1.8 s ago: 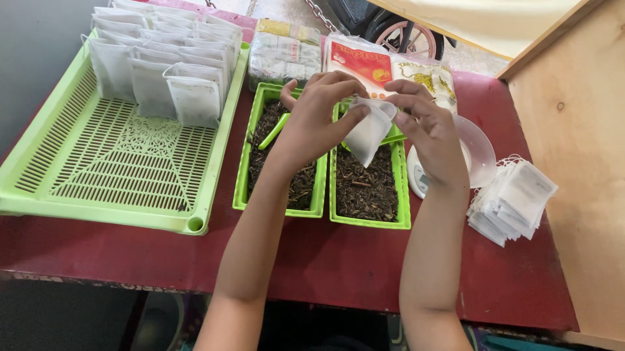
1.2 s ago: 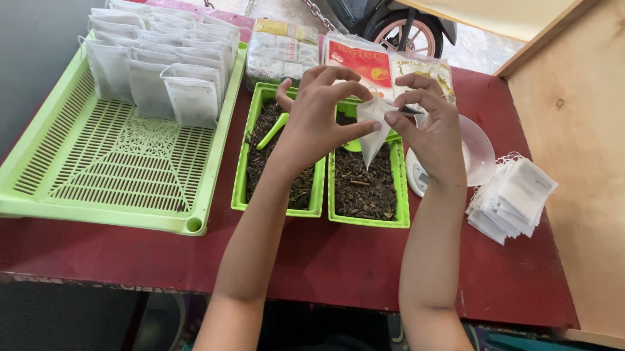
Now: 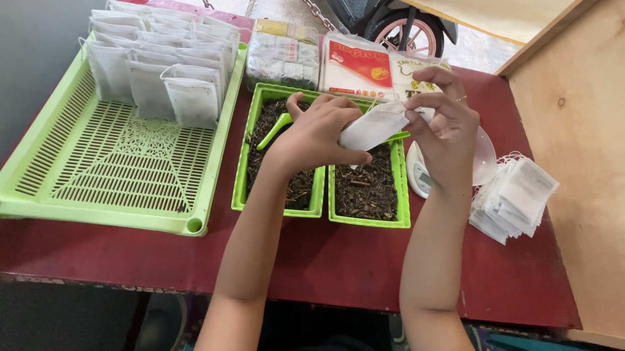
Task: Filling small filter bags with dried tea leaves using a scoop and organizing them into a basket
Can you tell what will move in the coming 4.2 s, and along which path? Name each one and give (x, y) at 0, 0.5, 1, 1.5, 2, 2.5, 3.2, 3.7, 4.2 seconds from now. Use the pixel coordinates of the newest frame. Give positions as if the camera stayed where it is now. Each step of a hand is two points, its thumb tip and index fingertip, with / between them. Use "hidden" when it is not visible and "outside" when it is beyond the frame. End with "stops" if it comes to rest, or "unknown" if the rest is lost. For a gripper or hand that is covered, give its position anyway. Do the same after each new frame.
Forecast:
white filter bag: (374, 128) (362, 120) (361, 124) (362, 127) (363, 128) (361, 130) (336, 125) (344, 124) (346, 117)
green plastic scoop: (391, 137) (391, 137) (367, 144) hidden hidden hidden (396, 114) (377, 101) (384, 124)
left hand: (370, 160)/(361, 129) (346, 149)/(335, 131) (342, 150)/(335, 131) (344, 153)/(336, 133) (343, 153)/(337, 134) (343, 154)/(337, 135) (314, 150)/(302, 142) (334, 152)/(315, 146) (335, 142)/(319, 130)
right hand: (403, 111)/(406, 106) (401, 124)/(406, 115) (402, 134)/(405, 132) (389, 122)/(382, 120) (389, 122)/(379, 119) (391, 124)/(383, 121) (455, 95)/(447, 95) (434, 104)/(427, 95) (417, 108)/(421, 106)

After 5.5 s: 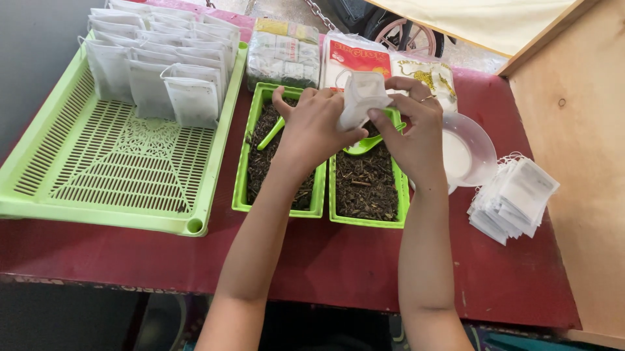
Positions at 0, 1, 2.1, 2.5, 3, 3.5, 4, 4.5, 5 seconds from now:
white filter bag: (362, 100) (387, 100) (379, 113) (384, 107) (377, 99) (363, 105) (358, 104) stops
left hand: (359, 132)/(341, 113) (373, 145)/(366, 120) (368, 144)/(354, 132) (379, 135)/(369, 119) (366, 111)/(362, 118) (352, 123)/(344, 119) (336, 105)/(336, 108) (327, 99)/(330, 100) (334, 95)/(332, 94)
right hand: (370, 109)/(377, 110) (386, 111)/(385, 99) (359, 133)/(365, 97) (373, 117)/(374, 108) (374, 116)/(374, 107) (373, 110)/(372, 110) (379, 109)/(378, 111) (378, 108)/(380, 104) (378, 105)/(382, 103)

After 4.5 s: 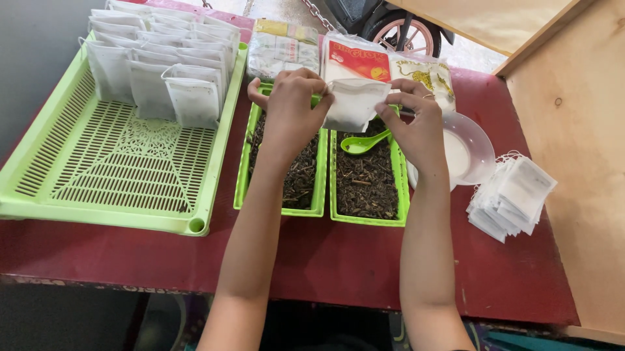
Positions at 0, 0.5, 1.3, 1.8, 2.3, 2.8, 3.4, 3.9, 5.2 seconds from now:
white filter bag: (354, 104) (356, 101) (462, 105) (473, 122) (467, 124) (467, 124) (467, 124) (463, 124) (415, 82)
left hand: (328, 99)/(332, 100) (335, 94)/(334, 93) (442, 88)/(436, 93) (455, 108)/(452, 109) (441, 107)/(443, 96) (435, 103)/(436, 98) (437, 106)/(433, 103) (455, 102)/(437, 105) (390, 68)/(391, 70)
right hand: (379, 107)/(381, 103) (379, 105)/(383, 102) (483, 114)/(484, 114) (488, 133)/(493, 132) (493, 140)/(495, 133) (509, 148)/(504, 144) (506, 144)/(500, 143) (492, 116)/(476, 128) (434, 84)/(439, 85)

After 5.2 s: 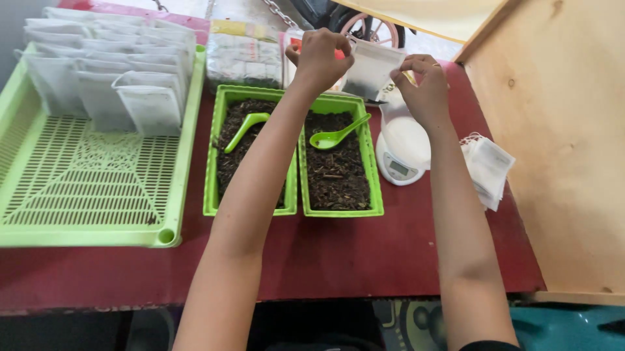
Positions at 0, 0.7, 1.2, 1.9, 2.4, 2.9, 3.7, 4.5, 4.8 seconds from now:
white filter bag: (372, 70) (168, 79) (112, 115) (117, 109) (106, 110) stops
white filter bag: (490, 167) (490, 167) (490, 167) (490, 167) (490, 167) (490, 167) (485, 153) (481, 134) (439, 94)
left hand: (349, 58)/(351, 60) (133, 76)/(134, 74) (70, 112)/(73, 112) (85, 90)/(62, 66) (219, 70)/(215, 56) (370, 93)/(369, 87) (468, 162)/(468, 158) (472, 133)/(462, 130) (447, 76)/(445, 93)
right hand: (392, 71)/(397, 72) (190, 80)/(196, 79) (129, 114)/(130, 119) (156, 98)/(149, 86) (255, 84)/(251, 77) (408, 96)/(404, 92) (482, 160)/(485, 154) (494, 130)/(491, 130) (447, 88)/(441, 87)

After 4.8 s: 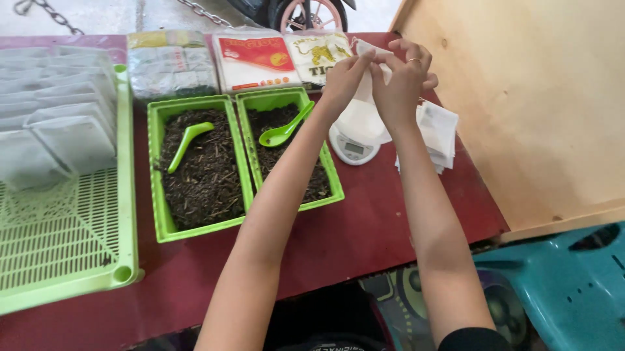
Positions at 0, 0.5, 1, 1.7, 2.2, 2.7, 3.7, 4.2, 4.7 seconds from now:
white filter bag: (367, 70) (247, 87) (242, 105) (250, 132) (257, 123) (250, 126) (251, 102) (248, 118) (249, 118)
left hand: (371, 50)/(377, 67) (240, 69)/(248, 71) (243, 92)/(242, 82) (237, 111)/(239, 106) (242, 113)/(209, 105) (249, 108)/(240, 115) (239, 112)/(226, 104) (242, 107)/(236, 113) (233, 101)/(228, 103)
right hand: (374, 62)/(369, 62) (251, 70)/(254, 64) (256, 78)/(256, 71) (245, 110)/(255, 105) (263, 98)/(271, 99) (250, 103)/(258, 106) (259, 97)/(266, 90) (256, 103)/(266, 98) (258, 102)/(261, 104)

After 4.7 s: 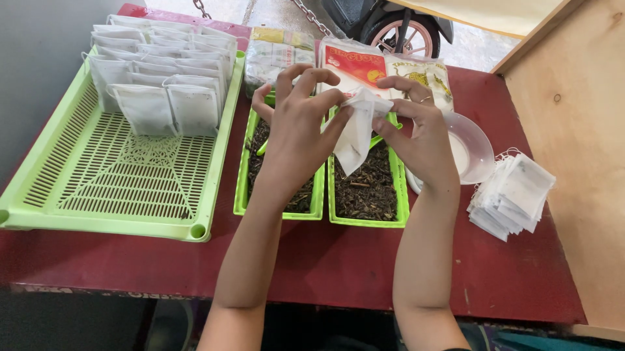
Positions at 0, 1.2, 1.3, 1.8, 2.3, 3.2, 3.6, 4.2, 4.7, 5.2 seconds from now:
green plastic scoop: (375, 140) (375, 140) (375, 140) (375, 140) (375, 140) (375, 140) (375, 140) (375, 140) (375, 140) (361, 144)
white filter bag: (358, 129) (375, 125) (371, 121) (371, 100) (367, 111) (377, 121) (375, 123) (364, 131) (333, 116) (337, 122)
left hand: (350, 110)/(344, 111) (362, 136)/(349, 141) (359, 130)/(346, 135) (353, 115)/(347, 117) (339, 113)/(332, 118) (350, 149)/(344, 151) (354, 152)/(351, 152) (361, 159)/(360, 121) (306, 135)/(313, 110) (309, 136)/(315, 117)
right hand: (372, 117)/(371, 119) (397, 93)/(395, 103) (403, 93)/(397, 90) (370, 112)/(368, 101) (376, 120)/(380, 105) (387, 113)/(389, 105) (399, 117)/(392, 115) (382, 126)/(389, 116) (397, 128)/(397, 113) (390, 135)/(389, 129)

